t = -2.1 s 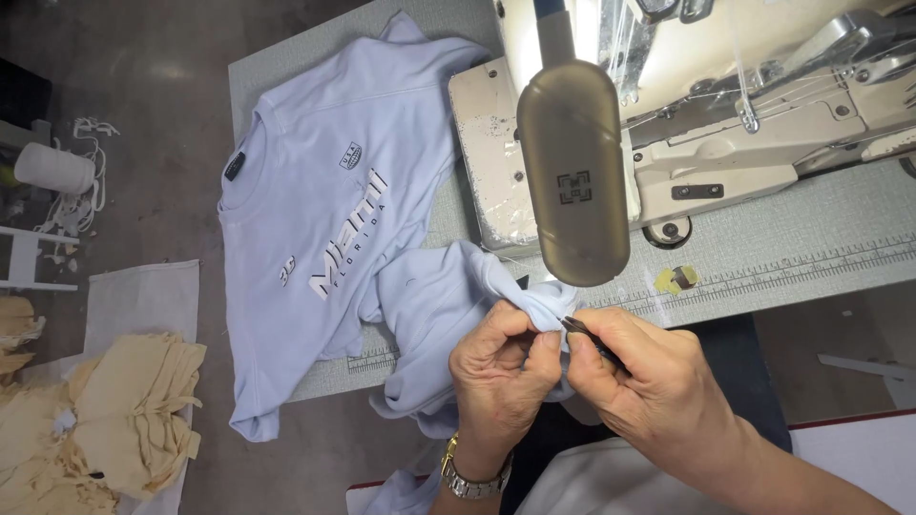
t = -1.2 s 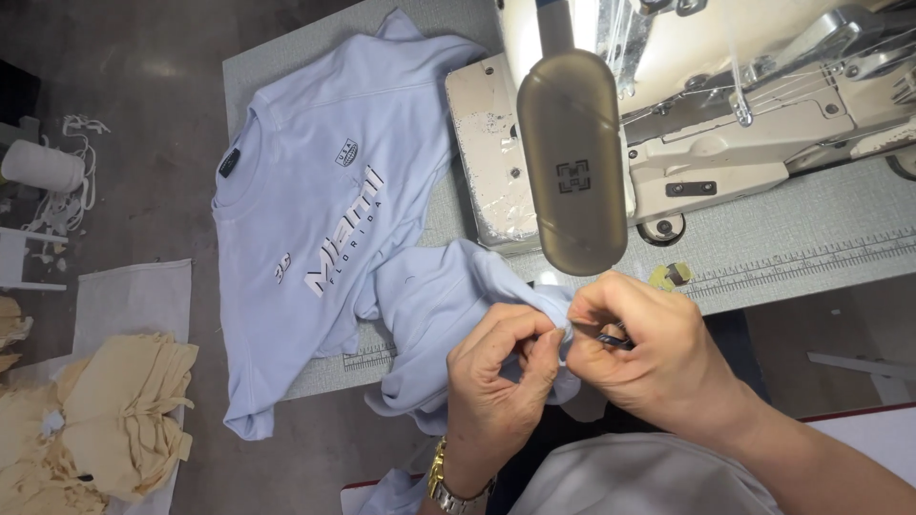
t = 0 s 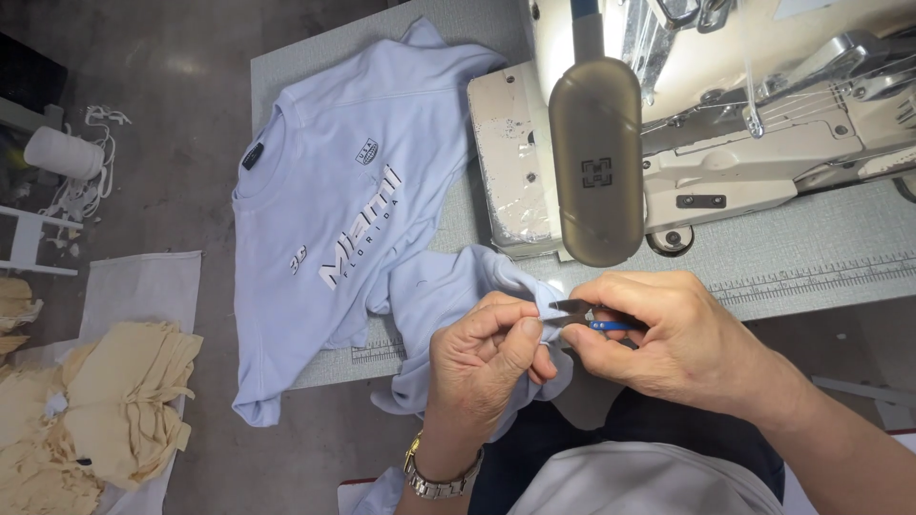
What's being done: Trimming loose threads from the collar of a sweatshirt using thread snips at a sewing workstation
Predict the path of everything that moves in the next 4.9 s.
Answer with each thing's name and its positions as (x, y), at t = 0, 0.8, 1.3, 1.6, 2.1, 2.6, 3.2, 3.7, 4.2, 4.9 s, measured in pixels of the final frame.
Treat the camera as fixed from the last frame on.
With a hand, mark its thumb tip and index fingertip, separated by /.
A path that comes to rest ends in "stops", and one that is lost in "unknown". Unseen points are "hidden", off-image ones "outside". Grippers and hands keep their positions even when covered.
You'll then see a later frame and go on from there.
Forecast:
crumpled light blue sweatshirt: (455, 308) (459, 305) (455, 311) (455, 312) (449, 316) (454, 313) (458, 319) (451, 329) (463, 346) (457, 342)
blue-handled thread snips: (594, 316) (621, 317) (618, 317) (644, 303) (590, 315) (590, 319) (629, 330) (618, 315) (596, 321) (588, 322)
left hand: (534, 326)/(543, 317) (547, 320)/(551, 317) (554, 319)/(558, 328) (538, 312)/(541, 312) (531, 313)/(535, 308) (536, 315)/(539, 313) (531, 302)/(533, 300) (552, 321)/(562, 291) (530, 308)/(536, 303) (538, 312)/(551, 311)
right hand: (571, 338)/(569, 314) (593, 335)/(586, 309) (592, 332)/(589, 332) (608, 321)/(612, 331) (569, 332)/(571, 313) (573, 322)/(577, 316) (586, 342)/(586, 308) (575, 317)/(554, 303) (591, 342)/(581, 327) (584, 330)/(572, 336)

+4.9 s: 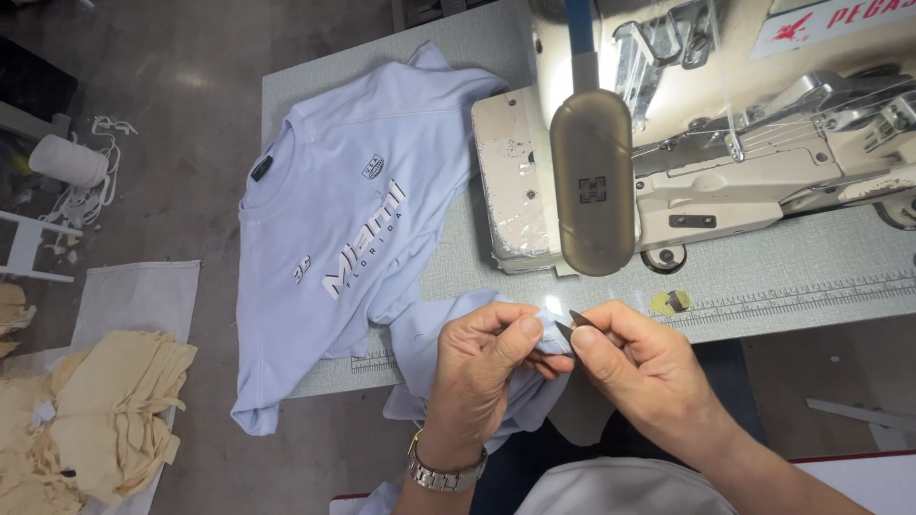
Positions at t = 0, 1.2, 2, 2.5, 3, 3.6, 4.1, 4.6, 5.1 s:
crumpled light blue sweatshirt: (458, 351) (453, 358) (463, 356) (455, 358) (459, 354) (457, 347) (461, 346) (481, 365) (453, 354)
blue-handled thread snips: (584, 333) (587, 347) (638, 314) (589, 351) (592, 353) (590, 356) (607, 347) (639, 278) (577, 349)
left hand: (536, 322)/(549, 322) (557, 347)/(567, 327) (531, 338)/(541, 337) (546, 346)/(548, 334) (546, 349)/(549, 337) (547, 349)/(551, 344) (554, 359)/(552, 349) (539, 339)/(545, 332) (551, 351)/(564, 337)
right hand: (580, 341)/(568, 347) (566, 339)/(574, 325) (619, 335)/(604, 312) (564, 363)/(571, 368) (570, 356)/(585, 377) (568, 364)/(575, 381) (561, 355)/(570, 337) (606, 289)/(622, 318) (561, 348)/(572, 339)

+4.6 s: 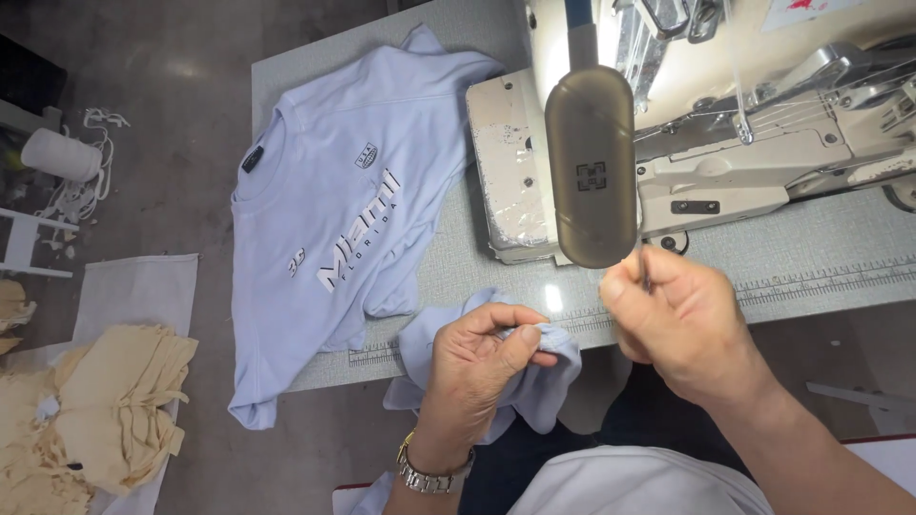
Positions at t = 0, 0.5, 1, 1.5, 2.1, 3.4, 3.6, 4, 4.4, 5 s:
crumpled light blue sweatshirt: (479, 358) (450, 347) (489, 372) (508, 372) (478, 354) (455, 350) (460, 347) stops
blue-handled thread snips: (641, 267) (578, 341) (596, 316) (603, 322) (618, 350) (605, 357) (631, 341) (700, 309) (599, 363) (596, 364)
left hand: (538, 331)/(544, 324) (550, 344)/(564, 329) (541, 336)/(539, 306) (539, 338)/(543, 333) (526, 336)/(534, 343) (549, 357)/(548, 352) (554, 361)/(551, 356) (525, 346)/(518, 351) (522, 352)/(525, 357) (526, 375)/(529, 373)
right hand: (607, 279)/(623, 309) (561, 339)/(572, 331) (568, 342)/(537, 315) (561, 330)/(565, 339) (569, 340)/(568, 352) (582, 361)/(583, 358) (591, 348)/(600, 355) (647, 330)/(660, 341) (573, 377)/(571, 383) (571, 374)/(580, 391)

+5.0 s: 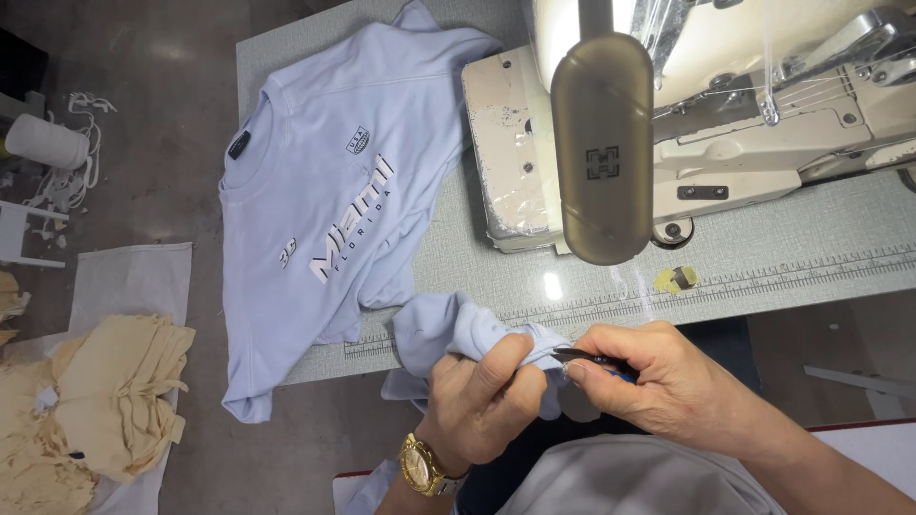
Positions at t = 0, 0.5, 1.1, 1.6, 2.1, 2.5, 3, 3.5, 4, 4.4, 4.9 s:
crumpled light blue sweatshirt: (461, 343) (460, 344) (436, 359) (440, 372) (410, 396) (441, 383) (471, 362) (465, 356) (470, 358) (471, 357) (465, 348)
blue-handled thread snips: (598, 360) (601, 362) (601, 365) (598, 313) (629, 316) (647, 282) (627, 300) (596, 319) (596, 320) (639, 303) (584, 345)
left hand: (526, 375)/(529, 373) (535, 370)/(537, 360) (535, 356)/(536, 365) (519, 338)/(515, 343) (489, 331)/(483, 331) (509, 291)/(513, 295) (515, 293)/(528, 281) (541, 309)/(550, 287) (560, 324)/(563, 297) (560, 323)/(559, 303) (558, 330)/(567, 315)
right hand: (572, 371)/(582, 388) (577, 369)/(584, 391) (579, 375)/(573, 366) (558, 320)/(557, 329) (583, 328)/(582, 341) (626, 299)/(609, 290) (608, 314)/(591, 292) (573, 330)/(586, 318) (579, 329)/(593, 327) (610, 301)/(604, 300) (568, 332)/(576, 317)

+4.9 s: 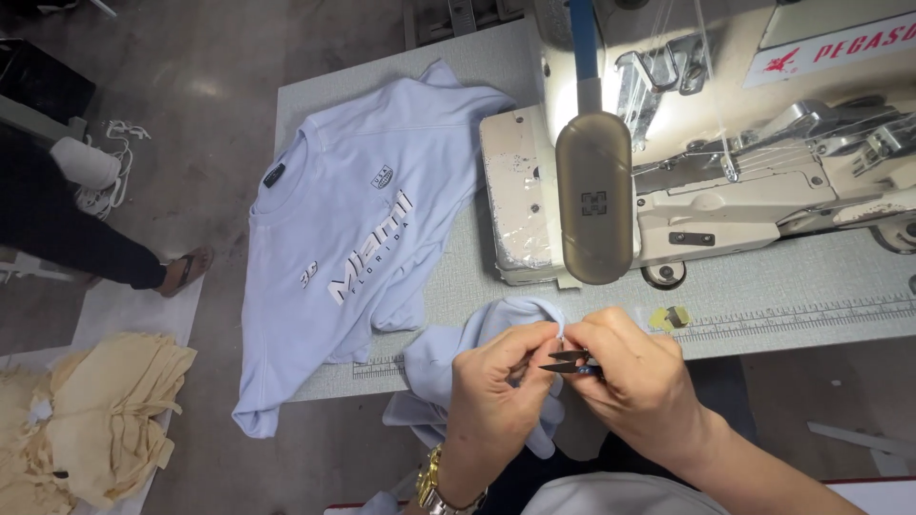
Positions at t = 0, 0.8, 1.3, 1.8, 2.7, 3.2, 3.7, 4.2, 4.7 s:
crumpled light blue sweatshirt: (469, 360) (471, 364) (474, 380) (466, 365) (453, 382) (465, 390) (476, 364) (469, 351) (475, 351)
blue-handled thread snips: (577, 363) (598, 356) (638, 301) (586, 356) (590, 347) (603, 350) (589, 311) (591, 336) (590, 338)
left hand: (554, 348)/(562, 335) (550, 347)/(563, 341) (543, 330)/(547, 333) (550, 350)/(561, 343) (554, 347)/(555, 337) (530, 328)/(526, 346) (496, 294)/(503, 309) (537, 317)/(551, 339) (544, 322)/(536, 363)
right hand: (563, 350)/(571, 337) (565, 351)/(579, 347) (595, 317)/(605, 332) (562, 350)/(575, 354) (571, 343)/(574, 346) (574, 352)/(581, 362) (594, 319)/(579, 323) (568, 343)/(569, 320) (572, 343)/(569, 325)

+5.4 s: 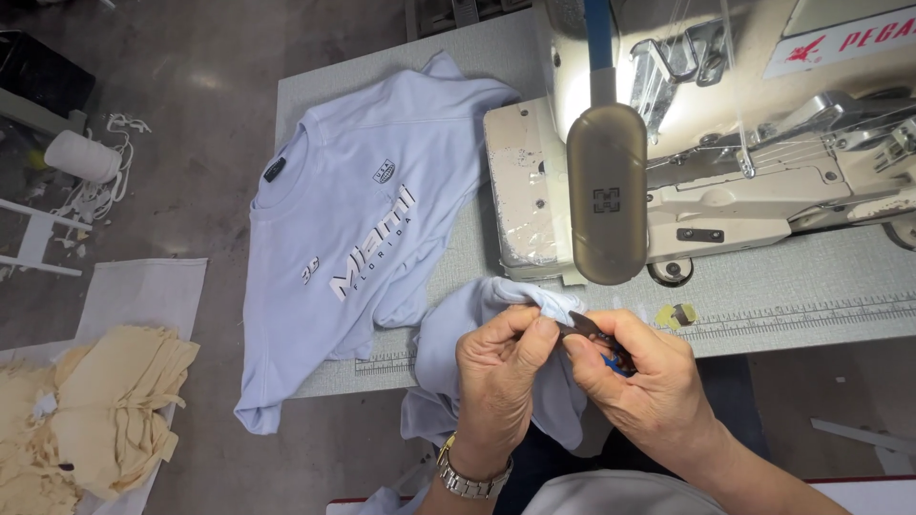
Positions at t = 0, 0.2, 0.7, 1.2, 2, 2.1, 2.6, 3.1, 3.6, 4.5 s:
crumpled light blue sweatshirt: (479, 351) (481, 352) (483, 350) (482, 345) (485, 347) (485, 347) (485, 348) (487, 348) (489, 349) (516, 367)
blue-handled thread snips: (600, 343) (600, 344) (603, 335) (605, 349) (607, 342) (605, 343) (604, 352) (599, 351) (598, 346) (628, 334)
left hand: (551, 323)/(561, 323) (553, 326)/(557, 336) (555, 328)/(561, 336) (539, 323)/(549, 325) (555, 331)/(563, 336) (556, 332)/(564, 334) (554, 328)/(563, 335) (552, 331)/(558, 338) (561, 340)/(564, 348) (573, 363)/(574, 294)
right hand: (572, 350)/(574, 336) (575, 351)/(577, 339) (587, 337)/(585, 350) (580, 357)/(576, 332) (587, 347)/(579, 344) (587, 346)/(580, 354) (581, 360)/(580, 358) (580, 359)/(577, 359) (589, 351)/(583, 367) (596, 350)/(592, 367)

